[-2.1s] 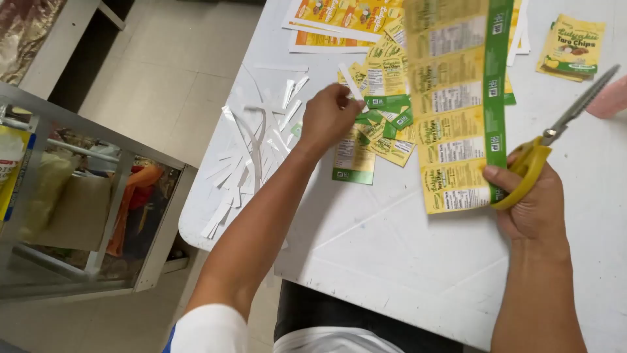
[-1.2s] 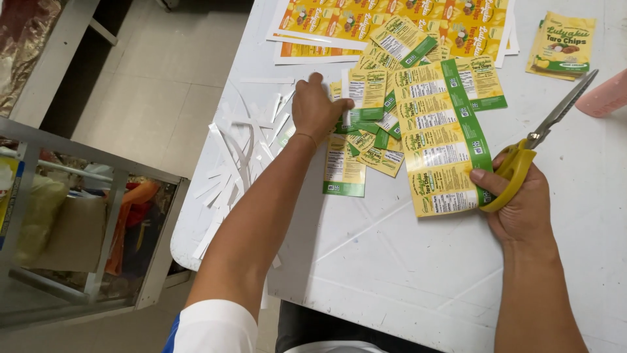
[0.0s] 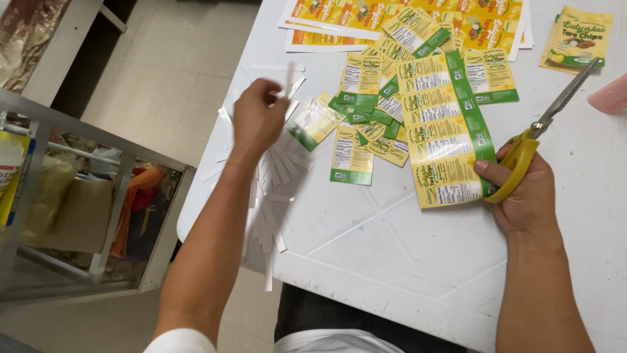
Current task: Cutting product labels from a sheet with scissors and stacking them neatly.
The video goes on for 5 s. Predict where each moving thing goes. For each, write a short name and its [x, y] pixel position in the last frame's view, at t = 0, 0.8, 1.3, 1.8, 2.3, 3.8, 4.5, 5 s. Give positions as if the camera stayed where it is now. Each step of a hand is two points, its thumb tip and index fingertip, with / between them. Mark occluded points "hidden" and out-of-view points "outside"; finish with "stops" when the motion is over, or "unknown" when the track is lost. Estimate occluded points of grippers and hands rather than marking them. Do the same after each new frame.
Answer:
pile of white paper strips: [269, 162] [269, 162] [269, 162] [269, 162] [269, 162] [234, 165] [252, 166] [268, 160]
yellow and green label: [315, 122] [311, 115] [317, 120] [313, 120] [315, 120] [325, 131] stops
left hand: [283, 101]/[282, 92] [348, 148]/[335, 132] [319, 148]/[309, 149] [345, 157]/[329, 134] [312, 147]/[296, 131] [307, 164]/[282, 141] [232, 94]/[232, 105] [272, 137]/[247, 111]

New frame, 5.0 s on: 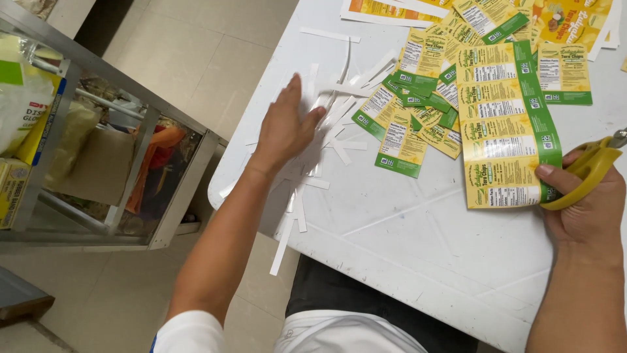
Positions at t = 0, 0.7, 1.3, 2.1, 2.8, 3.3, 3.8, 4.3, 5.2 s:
yellow-handled scissors: [612, 143] [626, 140] outside [556, 250] [523, 285] [451, 265] [440, 268] [435, 238] [438, 234]
strip of yellow and green labels: [507, 124] [513, 125] [552, 136] [432, 194] [348, 140] [341, 133] [348, 125] [365, 140] [377, 156]
pile of white paper strips: [318, 132] [305, 143] [339, 100] stops
yellow and green label: [378, 111] [378, 111] [400, 117] hidden hidden hidden hidden hidden hidden
left hand: [321, 109]/[296, 77] [356, 111]/[355, 86] [402, 116]/[378, 87] [427, 206]/[432, 194] [370, 173]/[367, 147] [370, 165]/[376, 155] [378, 160]/[385, 155] [397, 173]/[404, 172] [405, 196]/[409, 199]
right hand: [539, 168]/[568, 165] [546, 168]/[576, 166] [594, 174]/[622, 171] [496, 271]/[520, 265] [508, 331]/[466, 297] [440, 310]/[425, 291] [463, 322]/[404, 281] [447, 307]/[406, 252] [450, 299]/[407, 251]

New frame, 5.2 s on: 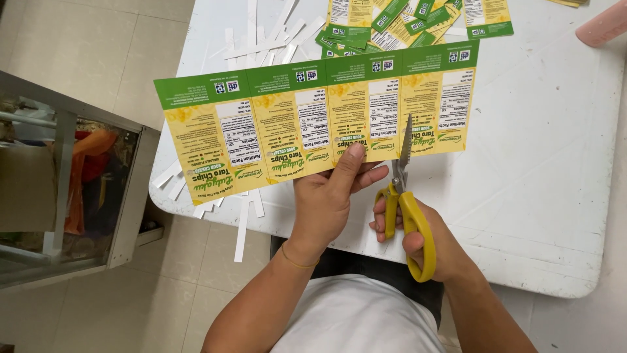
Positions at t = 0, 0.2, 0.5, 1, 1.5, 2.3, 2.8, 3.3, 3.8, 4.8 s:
yellow-handled scissors: [398, 186] [397, 186] [397, 188] [397, 189] [396, 189] [398, 191] [409, 193] [412, 195] [411, 194] [416, 202]
strip of yellow and green labels: [325, 119] [324, 119] [323, 121] [323, 122] [325, 123] [329, 124] [345, 132] [347, 144] [347, 144] [350, 159]
left hand: [360, 155]/[365, 157] [360, 154]/[365, 159] [361, 152]/[365, 155] [360, 152]/[367, 158] [360, 152]/[370, 152] [363, 155]/[373, 155] [352, 162]/[358, 168] [356, 173]/[362, 174] [355, 172]/[360, 176] [359, 185]/[364, 180]
right hand: [418, 245]/[373, 210] [415, 241]/[373, 212] [413, 239]/[373, 212] [403, 232]/[374, 218] [398, 234]/[378, 222] [386, 235]/[381, 227] [411, 239]/[385, 224] [412, 235]/[388, 221] [400, 235]/[389, 223] [402, 235]/[393, 224]

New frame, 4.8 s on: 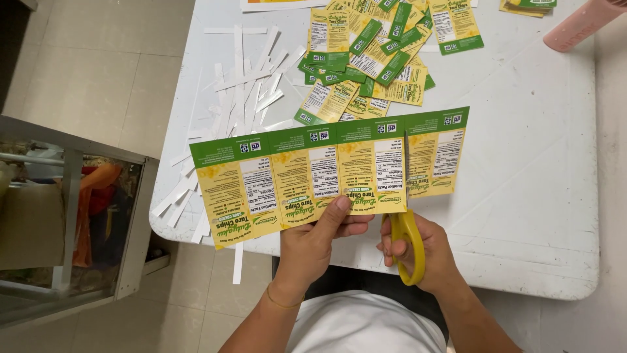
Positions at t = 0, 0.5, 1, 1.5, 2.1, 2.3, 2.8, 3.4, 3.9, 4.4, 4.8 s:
yellow-handled scissors: [404, 214] [409, 211] [407, 208] [417, 173] [387, 223] [380, 221] [380, 210] [382, 205] stops
strip of yellow and green labels: [335, 176] [337, 182] [324, 182] [305, 189] [296, 117] [318, 120] [331, 126] [341, 132] [343, 134] stops
yellow and green label: hidden hidden [430, 156] [404, 79] stops
left hand: [345, 201]/[350, 196] [346, 208]/[355, 201] [344, 204]/[352, 204] [341, 205]/[342, 203] [310, 155]/[319, 181] [331, 158]/[343, 163] [342, 167]/[356, 169] [352, 169]/[358, 168] [355, 170]/[359, 169] [355, 173]/[360, 171] [357, 175]/[361, 172]
right hand: [393, 247]/[385, 236] [404, 240]/[377, 220] [390, 232]/[378, 229] [379, 210]/[384, 210] [410, 277]/[367, 249] [398, 277]/[364, 245] [398, 263]/[365, 234] [393, 259]/[363, 231] [395, 259]/[364, 231] [389, 255]/[366, 234] [385, 255]/[369, 236]

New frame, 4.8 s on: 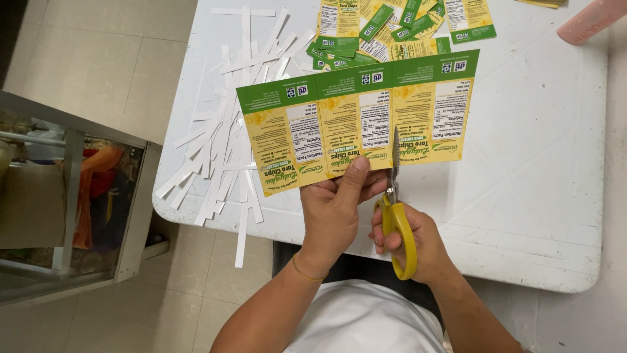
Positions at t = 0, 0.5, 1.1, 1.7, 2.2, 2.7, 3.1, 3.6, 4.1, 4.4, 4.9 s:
yellow-handled scissors: [391, 196] [391, 196] [399, 194] [402, 194] [400, 193] [402, 198] [408, 202] [408, 200] [409, 190] [400, 178] [466, 153]
strip of yellow and green labels: [357, 119] [357, 120] [370, 125] [375, 141] [374, 142] [375, 147] [379, 156] [376, 155] [363, 158] [334, 158] [377, 161]
yellow and green label: hidden hidden hidden hidden hidden hidden hidden hidden [443, 140] [442, 36] [442, 36]
left hand: [365, 160]/[369, 157] [365, 161]/[370, 158] [337, 160]/[343, 158] [344, 172]/[350, 174] [345, 171]/[350, 171] [346, 176]/[351, 178] [349, 183]/[357, 187] [349, 182]/[356, 185] [347, 185]/[354, 188] [336, 181]/[345, 185] [342, 181]/[344, 184]
right hand: [389, 241]/[372, 224] [379, 243]/[371, 227] [392, 240]/[378, 226] [399, 231]/[378, 220] [393, 234]/[379, 221] [397, 234]/[380, 223] [401, 229]/[380, 219] [394, 230]/[381, 218] [391, 217]/[376, 210] [393, 211]/[379, 211] [411, 186]/[418, 178]

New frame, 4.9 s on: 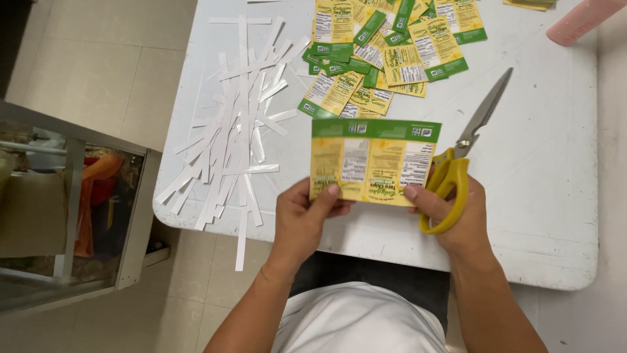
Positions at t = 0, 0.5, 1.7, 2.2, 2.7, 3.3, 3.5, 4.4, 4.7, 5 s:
yellow-handled scissors: [459, 152] [390, 200] [391, 191] [390, 191] [390, 193] [390, 192] [391, 192] [400, 199] stops
strip of yellow and green labels: [372, 162] [384, 97] [389, 105] [389, 105] [389, 107] [391, 107] [392, 107] [405, 137] stops
left hand: [338, 182]/[340, 185] [351, 142]/[358, 132] [356, 147]/[363, 152] [356, 148]/[363, 153] [356, 150]/[363, 155] [357, 151]/[364, 156] [359, 151]/[365, 157] [358, 154]/[365, 158] stops
right hand: [406, 186]/[414, 178] [410, 248]/[371, 226] [406, 241]/[369, 216] [402, 240]/[367, 217] [396, 241]/[369, 221] [388, 243]/[373, 226] [384, 243]/[373, 227] [411, 243]/[382, 226] [404, 241]/[380, 228] [396, 238]/[382, 229]

